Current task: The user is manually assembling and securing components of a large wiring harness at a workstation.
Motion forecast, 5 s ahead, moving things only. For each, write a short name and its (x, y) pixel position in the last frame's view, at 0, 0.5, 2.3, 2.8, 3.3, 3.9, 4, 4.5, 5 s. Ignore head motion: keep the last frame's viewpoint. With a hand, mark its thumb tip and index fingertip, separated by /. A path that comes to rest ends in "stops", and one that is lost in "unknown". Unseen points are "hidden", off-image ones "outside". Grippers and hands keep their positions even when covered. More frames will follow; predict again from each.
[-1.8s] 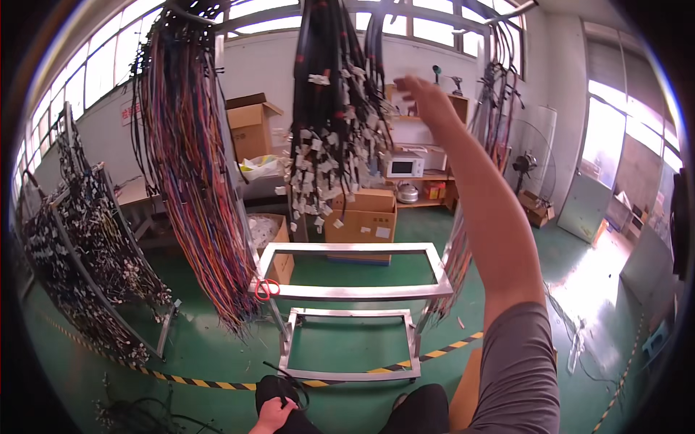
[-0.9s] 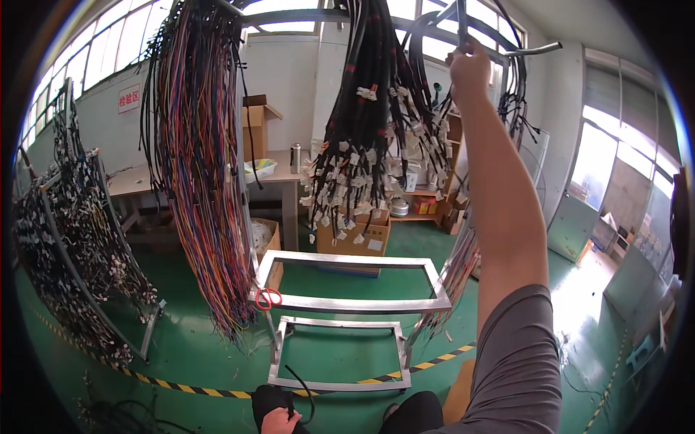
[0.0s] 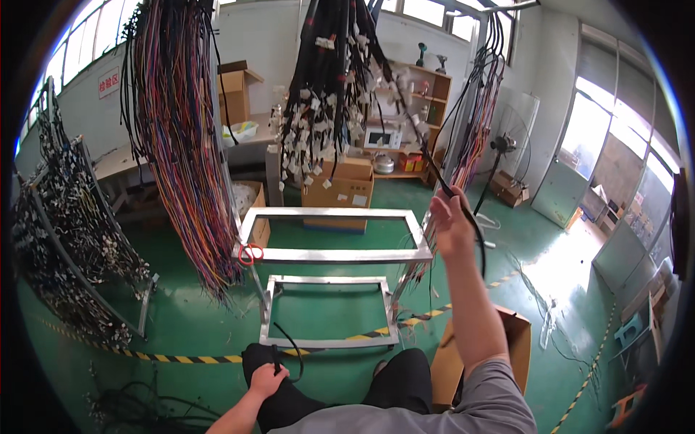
black sleeve tube: (299, 356) (307, 364) (271, 336) (347, 338) (327, 356) (351, 391) (357, 393) (367, 409) (354, 407)
black wiring harness with colored wires: (454, 197) (482, 169) (399, 361) (360, 351) (357, 345) (366, 256) (351, 251) (291, 279) (358, 371)
left hand: (287, 372)/(284, 374) (287, 376)/(283, 377) (276, 345)/(278, 336) (356, 352)/(358, 348) (335, 376)/(336, 361) (353, 401)/(356, 403) (357, 406)/(359, 405) (362, 422)/(364, 417) (347, 411)/(350, 403)
right hand: (458, 196)/(454, 189) (484, 158)/(482, 152) (534, 292)/(527, 291) (355, 360)/(349, 356) (365, 340)/(359, 336) (380, 255)/(375, 249) (363, 249)/(358, 244) (345, 266)/(336, 252) (376, 353)/(367, 349)

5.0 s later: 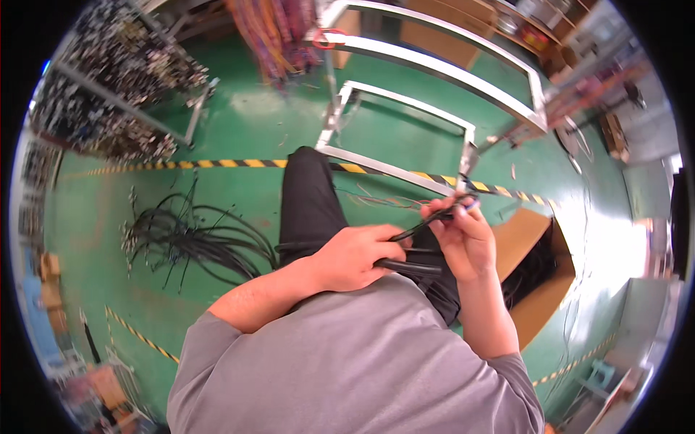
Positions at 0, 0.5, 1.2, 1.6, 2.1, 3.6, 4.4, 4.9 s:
black sleeve tube: (404, 267) (407, 253) (414, 262) (351, 185) (192, 15) (380, 175) (414, 220) (405, 202)
black wiring harness with colored wires: (432, 219) (457, 224) (443, 260) (445, 262) (440, 286) (430, 282) (438, 295) (437, 301)
left hand: (393, 268)/(403, 259) (404, 258)/(414, 261) (416, 269)/(416, 269) unknown
right hand: (463, 206)/(454, 195) (520, 193)/(517, 194) (617, 350)/(618, 341) (613, 356)/(614, 351) (591, 369)/(592, 366) (438, 319)/(436, 327) (440, 209)/(441, 195) (447, 199)/(440, 190)

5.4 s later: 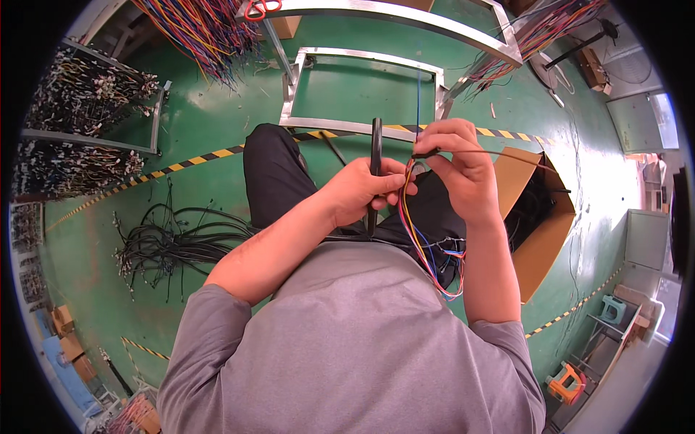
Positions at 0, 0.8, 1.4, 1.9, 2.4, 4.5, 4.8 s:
black sleeve tube: (376, 161) (373, 173) (370, 163) (362, 166) (368, 160) (376, 169) (373, 169)
black wiring harness with colored wires: (429, 266) (433, 260) (435, 262) (438, 260) (419, 255) stops
left hand: (403, 179)/(410, 179) (403, 178)/(408, 180) (402, 173)/(404, 181) (389, 160)/(396, 166) (404, 173)/(411, 168) (412, 194)/(406, 195) (409, 190)/(404, 192)
right hand: (427, 162)/(420, 149) (446, 154)/(439, 142) (433, 188)/(433, 171) (521, 180)/(509, 160) (408, 189)/(411, 189) (418, 189)/(409, 177) (416, 187)/(407, 177)

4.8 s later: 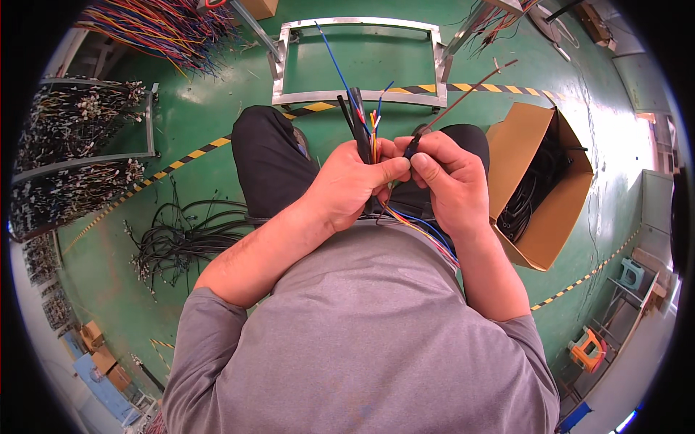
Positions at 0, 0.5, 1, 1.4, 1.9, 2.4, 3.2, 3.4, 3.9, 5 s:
black sleeve tube: (363, 139) (360, 135) (361, 141) (357, 139) (355, 140) (355, 140) (351, 139) (353, 138) (357, 140) (349, 143)
left hand: (407, 159)/(403, 161) (403, 153)/(405, 155) (401, 154)/(399, 160) (397, 151)/(399, 159) (392, 149)/(396, 160) (395, 149)/(399, 159) (396, 153)/(394, 156) (401, 158)/(397, 157) (404, 163)/(400, 161) (390, 149)/(401, 163)
right hand: (415, 155)/(403, 144) (413, 148)/(397, 136) (413, 146)/(398, 139) (411, 143)/(398, 146) (406, 141)/(390, 142) (408, 140)/(392, 141) (413, 145)/(410, 136) (410, 152)/(409, 144) (415, 157)/(419, 156) (416, 150)/(419, 152)

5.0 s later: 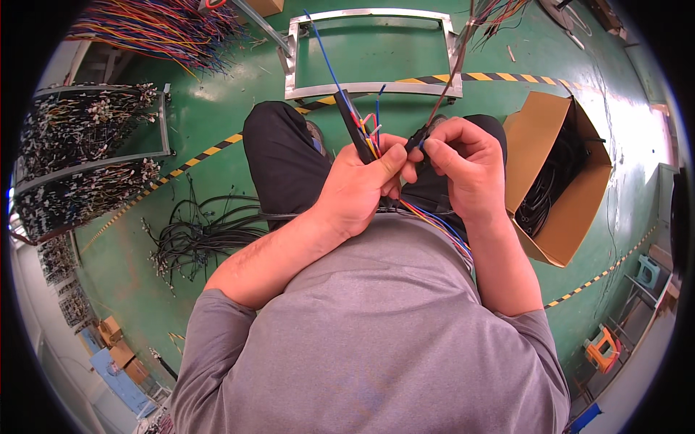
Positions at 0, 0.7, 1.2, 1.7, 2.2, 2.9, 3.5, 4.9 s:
black sleeve tube: (357, 137) (362, 142) (361, 134) (363, 133) (367, 131) (353, 125) (377, 122) (276, 92)
black wiring harness with colored wires: (439, 227) (443, 230) (471, 242) (474, 240) (473, 237) (440, 214) (441, 217) (419, 209)
small blue fuse: (424, 142) (435, 122) (525, 160) hidden hidden hidden hidden hidden
left hand: (400, 142)/(412, 156) (396, 139)/(405, 164) (392, 136)/(401, 158) (396, 135)/(404, 157) (399, 132)/(408, 154) (394, 134)/(401, 122) (411, 147)/(412, 110) (273, 100)/(278, 79)
right hand: (428, 142)/(430, 144) (446, 120)/(440, 112) (531, 153)/(527, 152) (526, 191)/(525, 192) (546, 189)/(534, 188) (439, 102)/(430, 100) (389, 143)/(393, 124) (430, 131)/(420, 131)

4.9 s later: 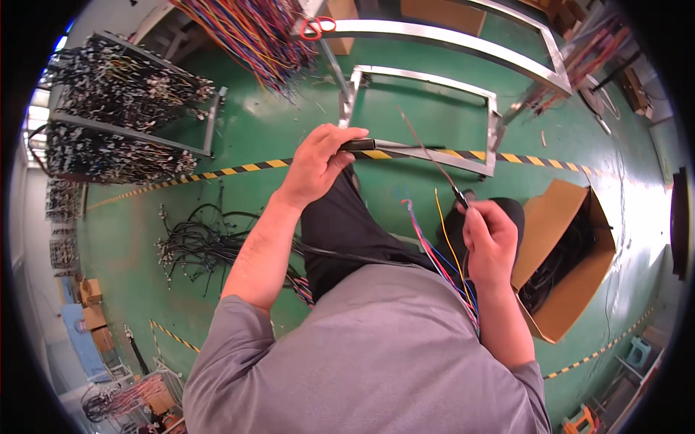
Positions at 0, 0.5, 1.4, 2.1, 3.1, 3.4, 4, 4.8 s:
black sleeve tube: (356, 145) (333, 146) (405, 206) (410, 212) (403, 211) (409, 217) (405, 219) (402, 225)
black wiring harness with colored wires: (447, 271) (435, 264) (442, 264) (447, 273) (443, 268) (447, 265) (499, 279) (501, 282)
left hand: (351, 151)/(361, 135) (335, 147)/(340, 137) (398, 211)/(415, 199) (401, 218)/(416, 208) (394, 216)/(410, 206) (400, 225)/(411, 211) (398, 227)/(406, 215) (395, 233)/(403, 221)
right hand: (469, 211)/(462, 209) (448, 228)/(441, 229) (434, 226)/(437, 228) (431, 228)/(431, 232) (441, 234)/(438, 234) (436, 232)/(436, 233) (430, 232)/(430, 227) (417, 236)/(422, 239)

